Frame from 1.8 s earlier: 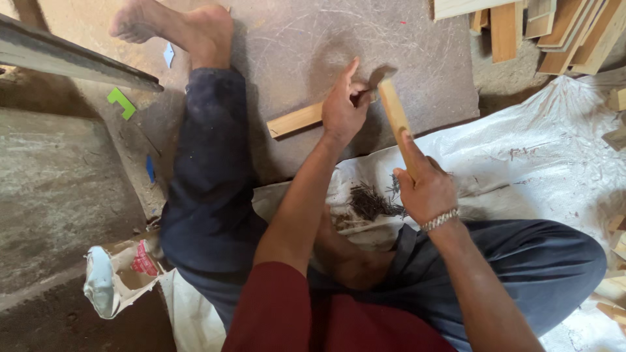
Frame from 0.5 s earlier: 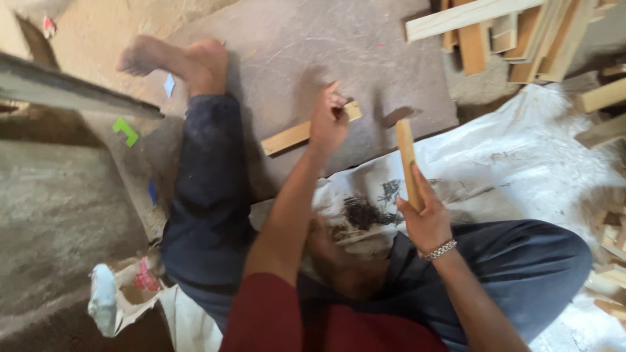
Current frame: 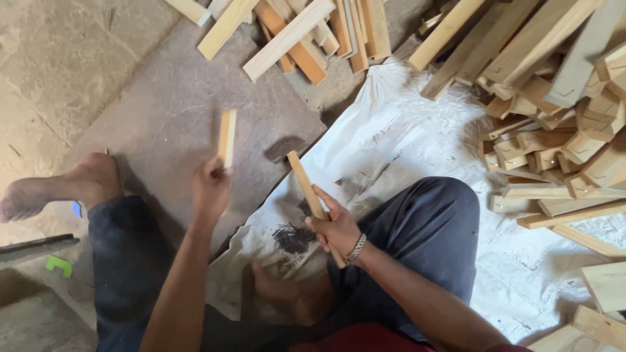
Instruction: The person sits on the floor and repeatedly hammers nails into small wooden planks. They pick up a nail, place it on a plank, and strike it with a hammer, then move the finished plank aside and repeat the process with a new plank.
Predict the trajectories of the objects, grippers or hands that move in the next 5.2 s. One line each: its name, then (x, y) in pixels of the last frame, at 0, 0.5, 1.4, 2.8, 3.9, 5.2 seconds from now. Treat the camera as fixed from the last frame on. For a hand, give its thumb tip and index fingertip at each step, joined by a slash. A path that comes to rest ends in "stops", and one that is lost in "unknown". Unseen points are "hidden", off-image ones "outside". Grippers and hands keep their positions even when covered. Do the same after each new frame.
hammer with wooden handle: (311, 198) (308, 186) (308, 193) (312, 200) (308, 198) (279, 174)
short tan wooden plank: (226, 147) (548, 41) hidden hidden hidden hidden
short golden wooden plank: (376, 24) (376, 24) (339, 31) (223, 198) stops
left hand: (225, 172)/(220, 160) (471, 84)/(457, 60) (325, 73)/(332, 78) (311, 245)/(311, 240) (246, 156)/(245, 152) (248, 164)/(220, 148)
right hand: (308, 222)/(314, 187) (306, 211)/(305, 210) (303, 212)/(306, 181) (311, 222)/(315, 186) (317, 209)/(305, 202) (296, 209)/(303, 175)

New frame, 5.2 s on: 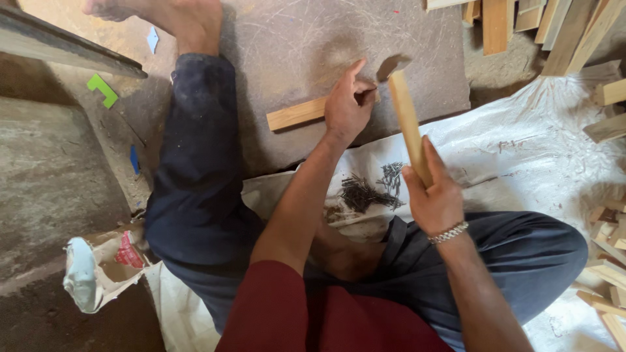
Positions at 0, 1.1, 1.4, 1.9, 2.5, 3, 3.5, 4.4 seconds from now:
hammer with wooden handle: (409, 125) (419, 142) (429, 148) (435, 152) (424, 155) (403, 132) (422, 149) (420, 148)
short golden wooden plank: (319, 110) (318, 107) (375, 52) (317, 123) (318, 100) stops
small dark nail: (374, 90) (372, 85) (349, 92) (310, 102) (264, 115) stops
small dark nail: hidden hidden hidden hidden hidden hidden (377, 166) (369, 76)
left hand: (372, 93)/(362, 59) (374, 104)/(371, 73) (391, 67)/(378, 42) (287, 120)/(267, 100) (348, 132)/(342, 117) (375, 208)/(380, 204) (378, 173)/(376, 165) (365, 76)/(368, 69)
right hand: (406, 171)/(431, 141) (409, 184)/(431, 159) (416, 184)/(430, 167) (418, 186)/(430, 168) (409, 187)/(433, 166) (398, 174)/(417, 148) (413, 190)/(426, 164) (411, 186)/(430, 160)

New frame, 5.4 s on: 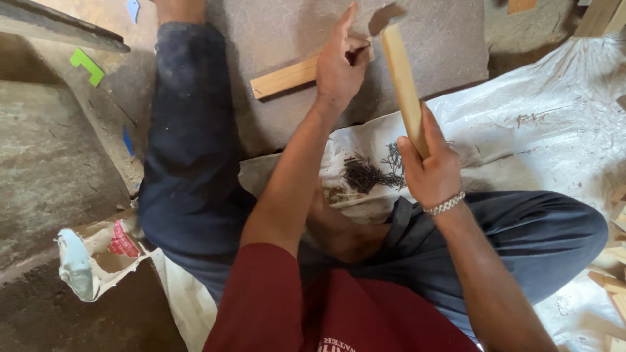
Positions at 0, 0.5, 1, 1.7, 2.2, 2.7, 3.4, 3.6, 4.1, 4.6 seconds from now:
hammer with wooden handle: (405, 90) (401, 90) (415, 83) (431, 146) (440, 99) (433, 112) (441, 138) (448, 139) (441, 139) (442, 136)
short golden wooden plank: (310, 70) (310, 71) (314, 73) (323, 60) outside outside hidden hidden hidden hidden
pale wooden plank: hidden hidden hidden hidden outside outside (382, 59) (342, 70) (347, 85) (334, 69)
left hand: (366, 50)/(349, 5) (367, 52)/(344, 6) (359, 58)/(340, 6) (314, 76)/(319, 48) outside outside/(592, 8) (335, 77)/(336, 83) (291, 90)/(295, 92) (286, 112)/(292, 98) (278, 96)/(267, 84)
right hand: (400, 135)/(427, 98) (398, 136)/(422, 98) (405, 138)/(431, 106) (422, 168)/(423, 150) (419, 158)/(408, 161) (421, 156)/(413, 151) (429, 154)/(426, 155) (434, 160)/(432, 155) (428, 159)/(429, 156) (422, 162)/(426, 153)

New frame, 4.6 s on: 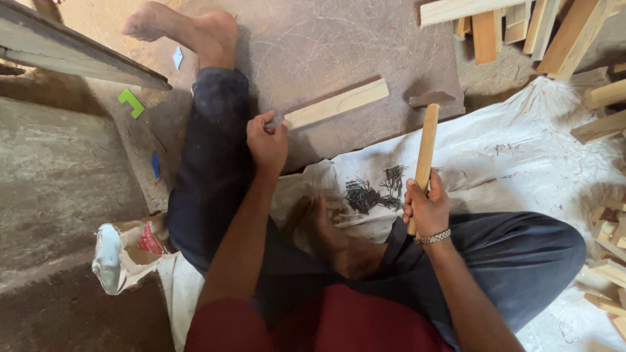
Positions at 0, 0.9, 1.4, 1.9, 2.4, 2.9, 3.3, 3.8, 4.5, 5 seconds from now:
hammer with wooden handle: (424, 158) (410, 160) (412, 158) (413, 159) (413, 157) (412, 156) (411, 157) (391, 128) (390, 115) (395, 134)
pale wooden plank: (333, 106) (315, 113) stops
small dark nail: hidden hidden (359, 148) (361, 93) (360, 93) (359, 93) (359, 92) (356, 95) (355, 93) (268, 136)
left hand: (285, 126)/(276, 116) (383, 203)/(385, 197) (363, 154)/(362, 143) (358, 93)/(360, 88) (357, 93)/(361, 87) (357, 95)/(362, 86) (357, 96)/(361, 86) (356, 100)/(343, 64) (355, 100)/(336, 62) (350, 103)/(340, 67)
right hand: (408, 180)/(412, 174) (401, 187)/(410, 165) (402, 188)/(411, 165) (402, 187)/(411, 165) (401, 187)/(410, 164) (400, 186)/(409, 163) (398, 185)/(409, 163) (388, 169)/(408, 140) (391, 160)/(413, 128) (395, 175)/(413, 146)

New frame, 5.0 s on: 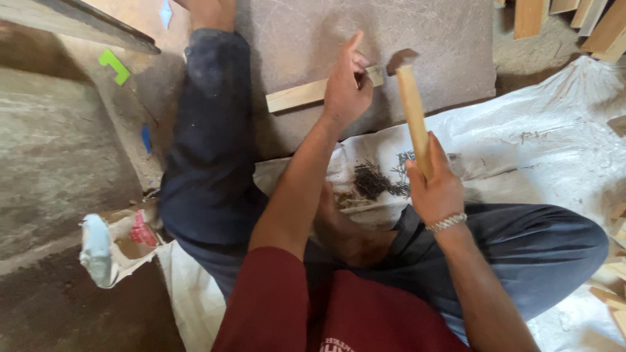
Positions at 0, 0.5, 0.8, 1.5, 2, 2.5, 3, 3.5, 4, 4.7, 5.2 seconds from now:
hammer with wooden handle: (415, 119) (436, 139) (438, 140) (411, 132) (406, 129) (422, 137) (423, 134) (421, 133) (411, 120) (392, 122) (396, 120)
pale wooden plank: (323, 90) (380, 30) (348, 80) (324, 101) (324, 101) (324, 101) (322, 99) (320, 98) (315, 96) (312, 98) (315, 102)
small dark nail: hidden hidden hidden hidden hidden (367, 124) (370, 78) (368, 78) (367, 77) (365, 80) (368, 84)
left hand: (364, 80)/(356, 37) (381, 49)/(369, 26) (309, 72)/(292, 63) (379, 195)/(383, 192) (391, 190)/(387, 186) (365, 118)/(367, 111) (369, 78)/(373, 71) (367, 77)/(371, 70) (366, 84)/(355, 48) (364, 86)/(341, 42) (356, 89)/(337, 44)
right hand: (410, 165)/(434, 134) (422, 177)/(444, 154) (423, 178)/(443, 156) (403, 173)/(426, 145) (401, 173)/(424, 144) (413, 181)/(427, 151) (412, 178)/(425, 150) (410, 178)/(425, 150) (408, 170)/(430, 139) (393, 166)/(413, 132) (396, 164)/(420, 134)

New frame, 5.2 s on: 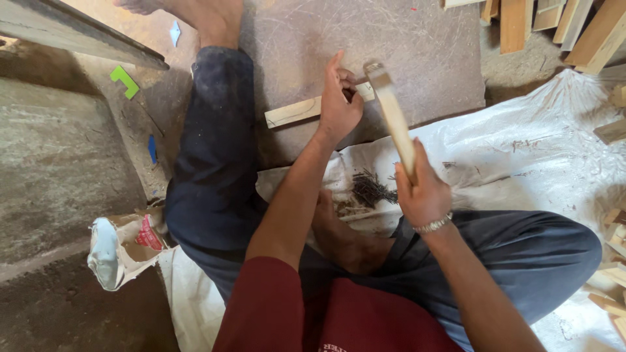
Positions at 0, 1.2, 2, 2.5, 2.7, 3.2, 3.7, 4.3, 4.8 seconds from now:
hammer with wooden handle: (395, 122) (452, 121) (452, 110) (447, 148) (454, 150) (438, 142) (423, 148) (436, 154) (438, 155)
pale wooden plank: (318, 107) outside outside hidden hidden hidden hidden hidden hidden
orange-brown wooden plank: hidden outside outside (499, 44) (379, 75) (336, 99) stops
small dark nail: hidden hidden hidden hidden hidden hidden hidden (390, 167) (384, 127)
left hand: (358, 94)/(338, 52) outside outside/(606, 45) (434, 92)/(443, 94) (344, 117)/(343, 104) (328, 137)/(334, 125) (384, 204)/(388, 199) (391, 168)/(387, 167) (383, 129)/(387, 120)
right hand: (396, 164)/(419, 135) (432, 167)/(419, 170) (434, 165)/(426, 154) (437, 159)/(432, 155) (440, 166)/(438, 163) (417, 177)/(445, 154) (411, 188)/(429, 162) (421, 186)/(436, 159) (422, 187)/(438, 160)

